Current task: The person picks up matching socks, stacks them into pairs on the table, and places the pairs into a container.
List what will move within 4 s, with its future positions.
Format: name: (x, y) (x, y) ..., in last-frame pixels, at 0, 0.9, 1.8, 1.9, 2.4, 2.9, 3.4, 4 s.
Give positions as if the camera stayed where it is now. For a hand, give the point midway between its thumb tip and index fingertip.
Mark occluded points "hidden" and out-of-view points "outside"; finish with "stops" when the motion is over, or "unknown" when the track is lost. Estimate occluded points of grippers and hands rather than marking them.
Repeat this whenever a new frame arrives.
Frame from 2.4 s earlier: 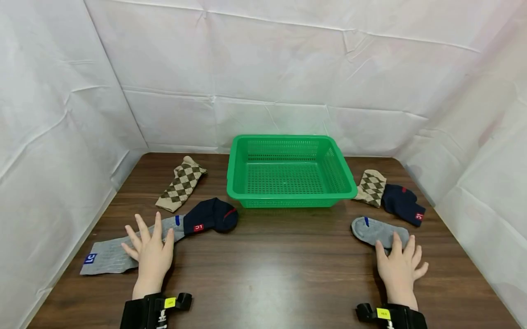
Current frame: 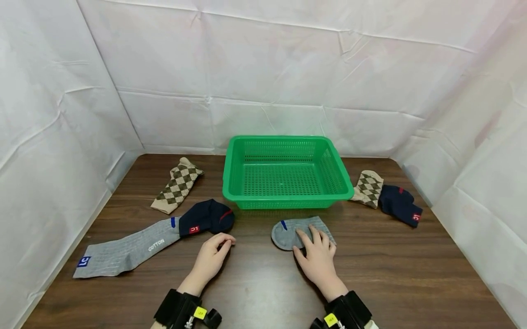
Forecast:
gray sock with blue logo: (301, 232) (286, 231) (281, 230) (280, 230) (276, 233) (276, 237) (274, 240) (275, 244)
left hand: (231, 242) (255, 235) (256, 231) (256, 232) (261, 232) (265, 238) (267, 240) (270, 242)
right hand: (296, 240) (280, 240) (301, 220) (309, 220) (296, 228) (288, 232) (280, 234) (280, 240)

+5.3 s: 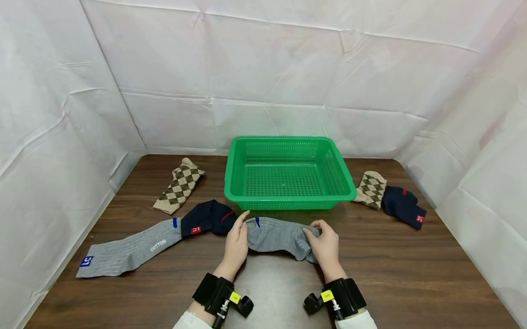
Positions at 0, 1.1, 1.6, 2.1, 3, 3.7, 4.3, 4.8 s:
gray sock with blue logo: (287, 237) (290, 240) (290, 240) (290, 237) (289, 235) (289, 228) stops
left hand: (245, 218) (250, 227) (253, 229) (256, 229) (261, 237) stops
right hand: (307, 230) (316, 225) (317, 230) (322, 227) (303, 241) (305, 235) stops

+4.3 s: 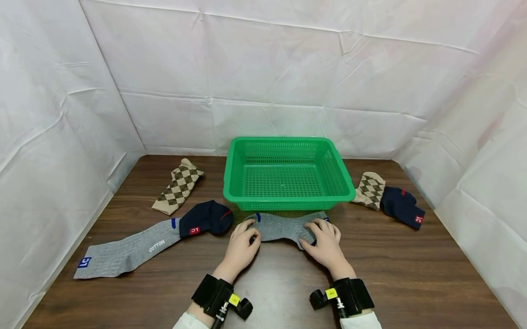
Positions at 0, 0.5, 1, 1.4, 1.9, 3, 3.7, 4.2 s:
gray sock with blue logo: (129, 251) (129, 251) (129, 251) (129, 251) (129, 251) (129, 251) (125, 250) (117, 262)
left hand: (260, 240) (260, 239) (256, 235) (255, 234) (247, 237) (170, 230) (154, 239) (147, 249)
right hand: (301, 235) (302, 232) (313, 227) stops

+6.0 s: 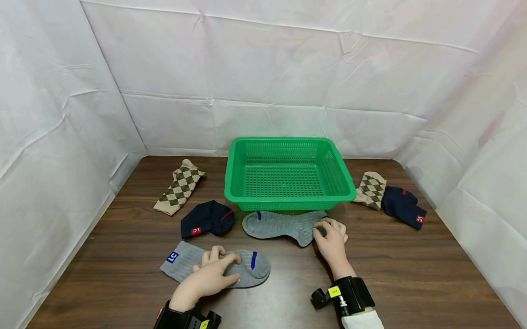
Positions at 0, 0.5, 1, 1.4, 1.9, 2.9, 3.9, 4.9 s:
gray sock with blue logo: (211, 267) (226, 271) (239, 274) (241, 274) (241, 274) (249, 274) (275, 272) (286, 271)
left hand: (238, 275) (252, 281) (264, 281) (258, 262) (210, 240) (212, 254) (238, 257) (244, 263)
right hand: (313, 229) (313, 229) (314, 229) (312, 228) (288, 253) (293, 271) (322, 260) (328, 254)

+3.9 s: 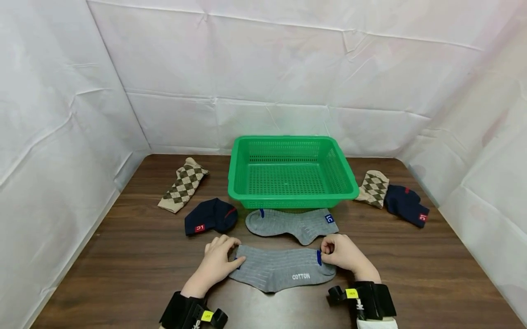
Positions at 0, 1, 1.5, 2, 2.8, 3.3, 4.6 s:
gray sock with blue logo: (278, 270) (288, 269) (289, 268) (289, 268) (280, 267) (276, 266) (268, 267)
left hand: (241, 254) (247, 260) (247, 259) (247, 264) (253, 257) (262, 263) (268, 267)
right hand: (324, 257) (330, 252) (330, 257) (331, 258) (315, 257) (296, 259) (269, 262)

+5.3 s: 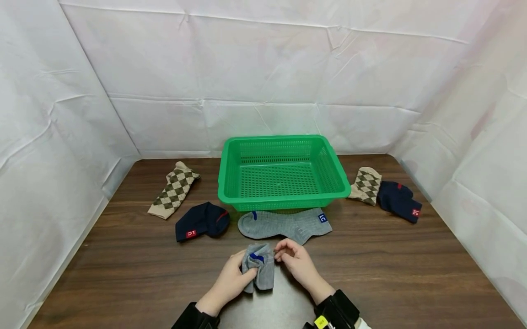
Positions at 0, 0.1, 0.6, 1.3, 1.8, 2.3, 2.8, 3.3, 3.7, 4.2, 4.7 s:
gray sock with blue logo: (260, 268) (261, 267) (265, 266) (264, 266) (267, 265) (267, 266) (270, 270) (284, 268) (291, 266) (294, 264) (292, 261)
left hand: (258, 263) (259, 262) (260, 258) (258, 258) (257, 264) (262, 267) (253, 264) (251, 261) (251, 263) (245, 257) (243, 255)
right hand: (273, 256) (270, 257) (263, 255) (264, 259) (271, 262) (272, 263) (276, 266) (295, 259) (309, 256) (318, 255) (324, 252)

